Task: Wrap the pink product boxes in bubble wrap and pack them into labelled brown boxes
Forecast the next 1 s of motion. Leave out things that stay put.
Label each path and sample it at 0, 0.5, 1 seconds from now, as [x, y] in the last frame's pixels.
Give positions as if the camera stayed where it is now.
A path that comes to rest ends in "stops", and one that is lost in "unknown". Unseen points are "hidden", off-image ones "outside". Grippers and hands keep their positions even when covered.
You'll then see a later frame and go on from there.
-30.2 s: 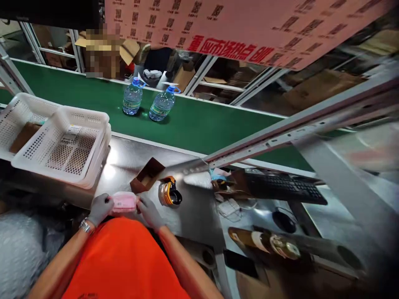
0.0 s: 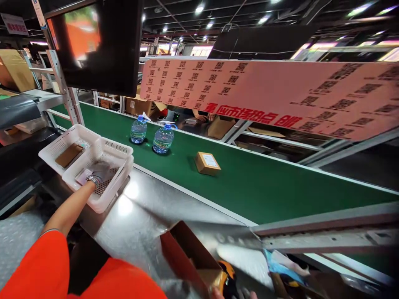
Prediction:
pink product box: hidden [141, 203] [151, 249]
clear bubble wrap sheet: [147, 253] [147, 253] [152, 270]

